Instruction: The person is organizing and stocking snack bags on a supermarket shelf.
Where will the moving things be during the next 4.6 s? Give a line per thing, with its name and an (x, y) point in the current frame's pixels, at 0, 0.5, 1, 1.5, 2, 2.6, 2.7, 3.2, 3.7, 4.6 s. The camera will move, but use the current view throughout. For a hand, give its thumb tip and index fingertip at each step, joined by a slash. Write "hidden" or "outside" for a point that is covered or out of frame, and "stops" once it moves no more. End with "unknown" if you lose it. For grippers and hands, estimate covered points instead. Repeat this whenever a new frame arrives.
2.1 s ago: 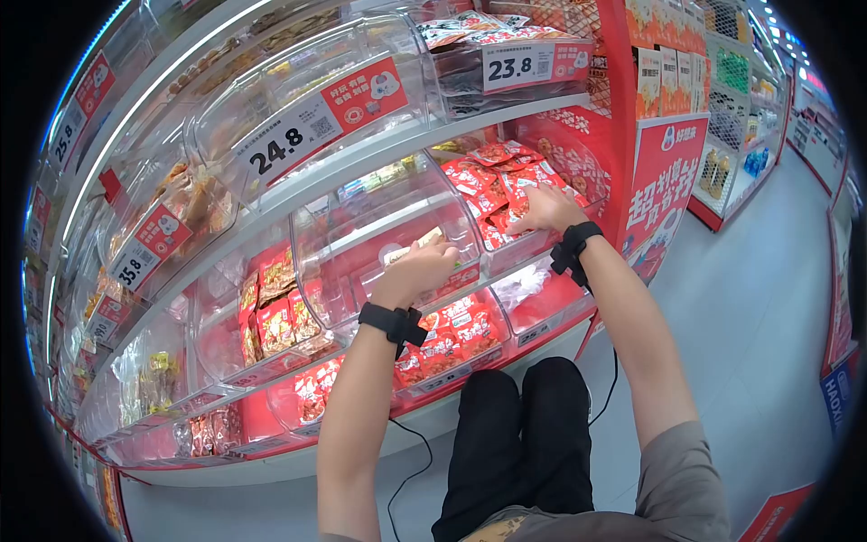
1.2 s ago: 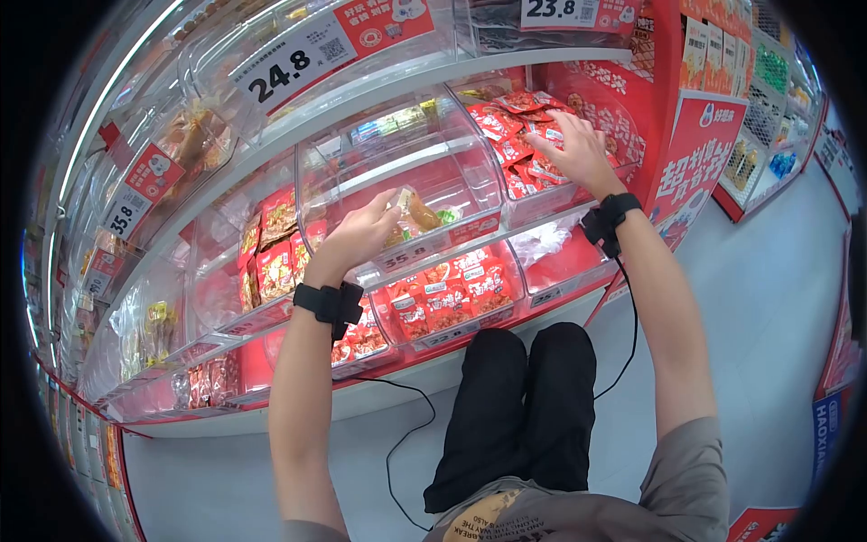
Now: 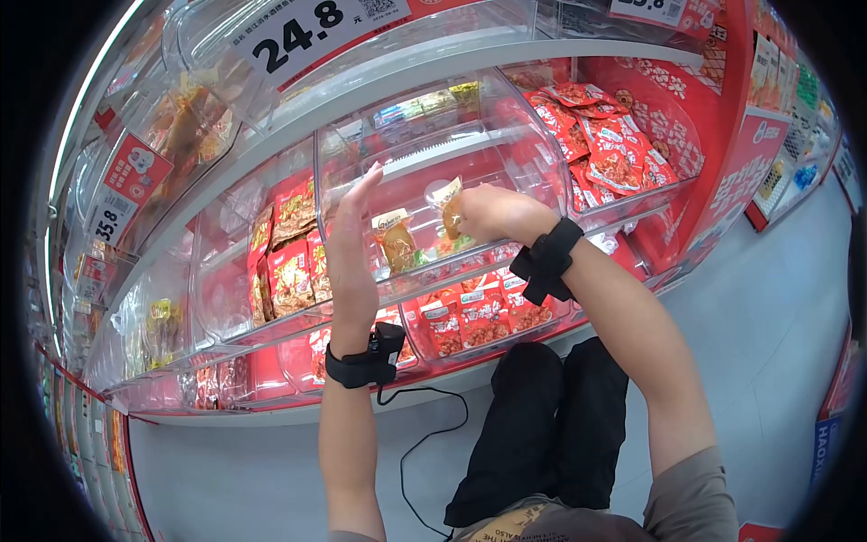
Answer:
yellow-brown snack pouch: (451, 211) (436, 224) stops
red snack bag: hidden hidden hidden (614, 143) (612, 141) (655, 244) (646, 246) (587, 284) stops
red snack bag: hidden hidden hidden hidden hidden (630, 141) (630, 141) (630, 141) (643, 140) (641, 248)
left hand: (343, 207)/(379, 173) (345, 215)/(382, 180) (366, 212)/(402, 203) (405, 213)/(419, 216) (410, 213)/(417, 225) (436, 228)/(423, 233) (439, 225)/(424, 232) (440, 230)/(424, 236) (437, 230)/(422, 235) (437, 225)/(427, 221)
right hand: (464, 225)/(467, 222) (453, 235)/(466, 235) (533, 178)/(538, 178) (578, 188)/(611, 151) (605, 148)/(608, 141) (703, 250)/(694, 236) (680, 263)/(672, 255) (613, 173)/(632, 144) (647, 153)/(640, 139) (638, 273)/(633, 262)

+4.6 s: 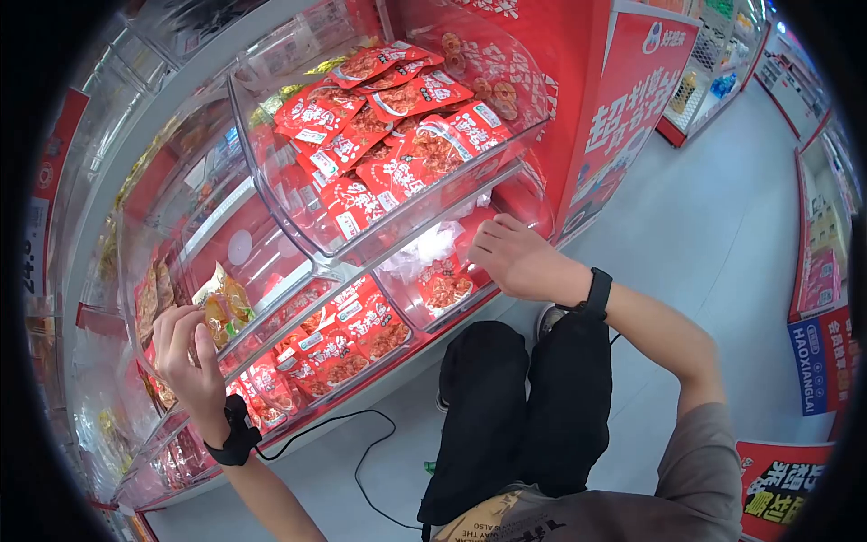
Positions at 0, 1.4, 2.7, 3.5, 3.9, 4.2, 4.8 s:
red snack bag: (477, 244) (499, 248) (499, 248) (499, 248) (499, 248) hidden hidden
red snack bag: hidden (520, 200) (411, 172) (448, 271) (443, 302) stops
red snack bag: hidden (452, 71) (444, 95) (441, 96) (498, 59) (509, 279) (492, 241)
left hand: (199, 327)/(198, 318) (261, 328)/(253, 314) (360, 196)/(368, 171) (470, 302)/(478, 256) (381, 192)/(379, 172) (329, 170)/(316, 149) (403, 184)/(355, 100)
right hand: (492, 267)/(481, 255) (590, 177)/(588, 159) (454, 109)/(453, 96) (459, 78)/(463, 76) (532, 65)/(538, 56) (513, 298)/(506, 300) (493, 280)/(493, 244)

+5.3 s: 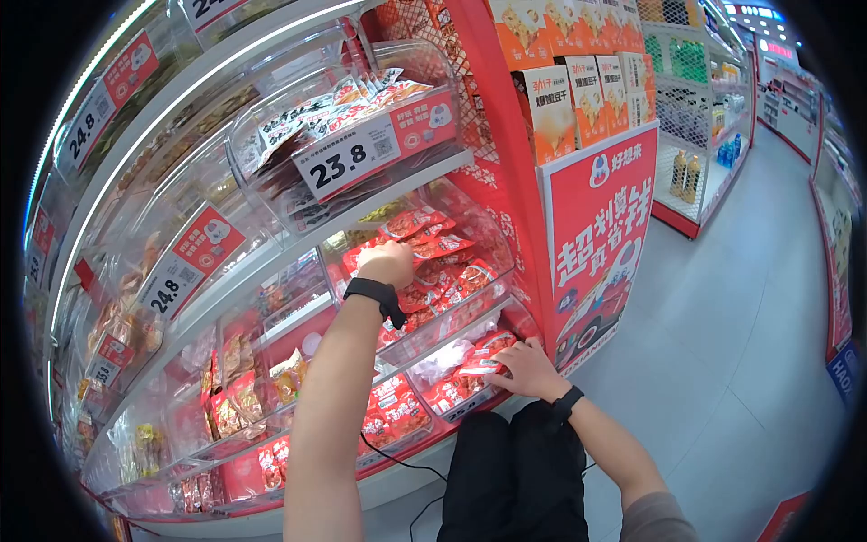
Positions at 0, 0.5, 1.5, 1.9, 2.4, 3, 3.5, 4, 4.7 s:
red snack bag: (406, 257) (423, 284) (463, 376) (465, 370) (453, 386) stops
red snack bag: hidden hidden (429, 246) (436, 249) (425, 247) (492, 345) stops
left hand: (402, 272)/(399, 264) (394, 320)/(396, 276) (480, 395)/(476, 365) (482, 389)/(486, 372) (451, 358)/(450, 342) (424, 269)/(409, 246) (452, 292)/(425, 224) (448, 263)/(416, 208) (418, 239)/(417, 228)
right hand: (489, 379)/(498, 360) (488, 380)/(498, 361) (429, 281)/(425, 270) (444, 288)/(445, 272) (440, 265)/(433, 256) (519, 371)/(500, 358) (480, 361)/(485, 340) stops

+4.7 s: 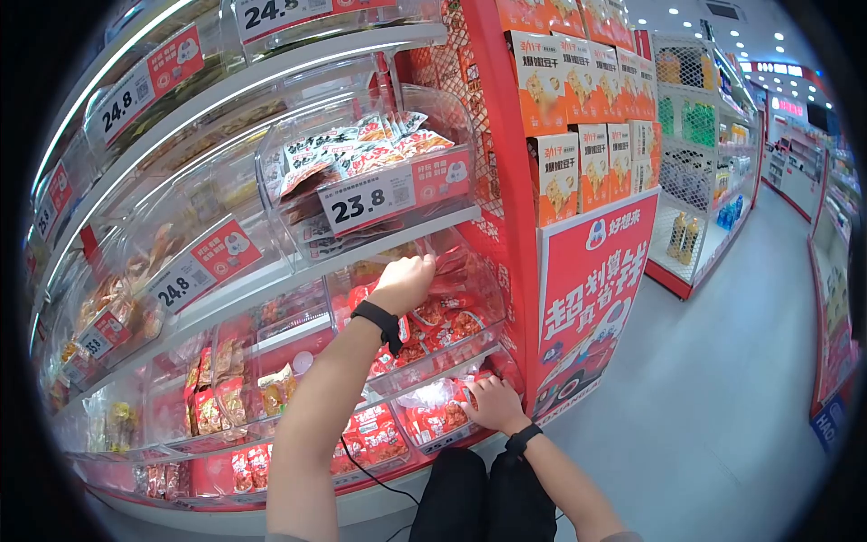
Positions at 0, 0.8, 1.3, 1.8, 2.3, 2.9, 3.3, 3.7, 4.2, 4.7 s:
red snack bag: (471, 389) (491, 467) (476, 395) (466, 393) (466, 393) hidden hidden hidden hidden hidden
red snack bag: (442, 268) (483, 443) (458, 389) (452, 393) (452, 393) hidden hidden hidden hidden hidden
red snack bag: hidden hidden hidden (409, 312) (410, 330) (442, 432) (457, 414) (436, 413) (436, 422) (436, 422)
bunch of red snack bags: hidden hidden hidden hidden hidden hidden (411, 336) (411, 336) (420, 321) (423, 324)
left hand: (419, 281)/(420, 270) (449, 461)/(463, 434) (444, 437)/(452, 410) (421, 333)/(389, 307) (405, 341)/(392, 312) (438, 448)/(459, 433) (436, 431)/(429, 416) (415, 442)/(413, 435) (407, 338)/(399, 333) (410, 340)/(401, 345)
right hand: (464, 404)/(471, 384) (508, 430)/(491, 424) (490, 407)/(493, 384) (433, 314)/(428, 282) (439, 342)/(421, 303) (440, 294)/(427, 280) (464, 434)/(443, 420) (449, 407)/(445, 396) (415, 328)/(439, 294) (441, 317)/(446, 310)

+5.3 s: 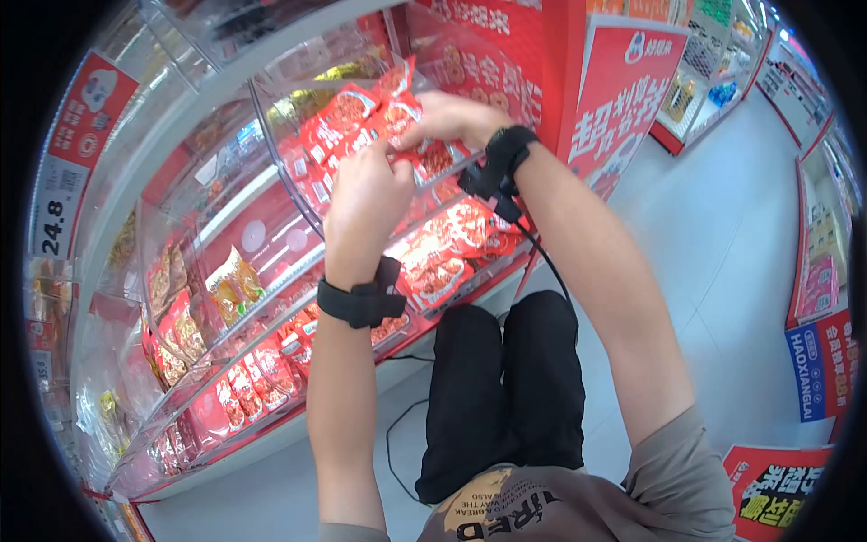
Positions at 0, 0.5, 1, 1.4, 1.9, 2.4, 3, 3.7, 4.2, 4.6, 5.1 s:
bunch of red snack bags: (396, 119) (418, 84) (555, 167) (474, 277) (458, 238) hidden hidden (461, 248) stops
red snack bag: hidden (387, 144) (433, 153) (428, 158) (390, 149) (458, 219) (485, 210) (499, 210) stops
handful of red snack bags: hidden hidden (358, 137) (358, 137) (358, 137) (358, 137) (358, 137) (358, 137) (358, 137) (367, 138) (359, 102)
left hand: (396, 162)/(386, 152) (384, 156)/(362, 144) (411, 169)/(395, 178) (407, 172)/(398, 156) (395, 169)/(390, 149) (398, 235)/(406, 221) (438, 211)/(443, 202) (438, 199)/(410, 205) (426, 199)/(412, 200) stops
right hand: (395, 145)/(395, 129) (442, 75)/(446, 51) (585, 134)/(569, 97) (487, 261)/(479, 237) (468, 241)/(467, 244) (532, 236)/(495, 258) (504, 215)/(505, 200) (423, 117)/(416, 102) (410, 145)/(407, 115) (431, 153)/(435, 132) (404, 48)/(409, 41)

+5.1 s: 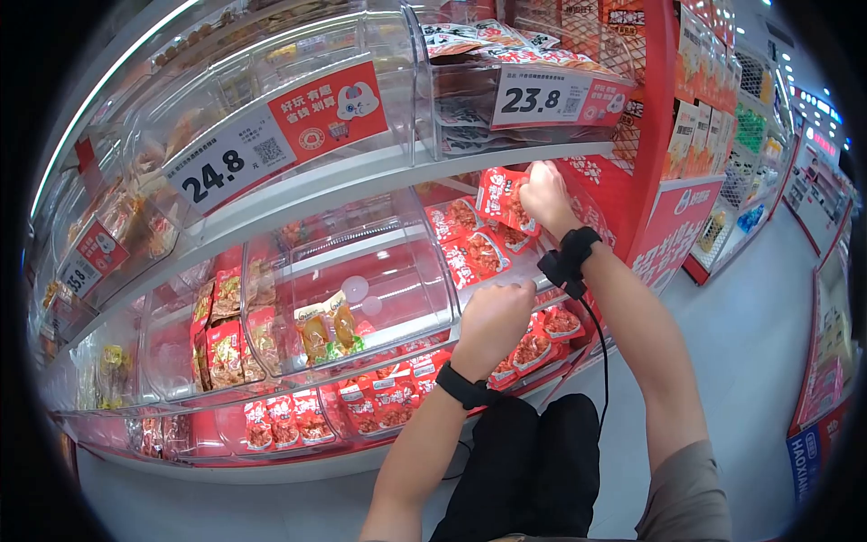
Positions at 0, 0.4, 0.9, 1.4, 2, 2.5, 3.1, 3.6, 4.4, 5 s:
handful of red snack bags: (499, 217) (484, 242) (483, 243) (476, 263) (480, 250) (491, 259) (517, 269) (520, 269) (529, 232) (532, 231)
left hand: (528, 303)/(518, 301) (533, 304)/(522, 296) (536, 303)/(524, 292) (533, 302)/(525, 295) (538, 300)/(525, 293) (535, 303)/(523, 294) (533, 309)/(531, 290) (532, 306)/(540, 281) (534, 305)/(520, 299) (537, 300)/(525, 297)
right hand: (527, 178)/(528, 172) (492, 235)/(500, 202) (470, 247)/(477, 240) (481, 284)/(483, 265) (492, 264)/(498, 264) (501, 286)/(513, 277) (523, 279)/(541, 281) (553, 279)/(545, 274) (543, 245)/(541, 240) (551, 236)/(546, 225)

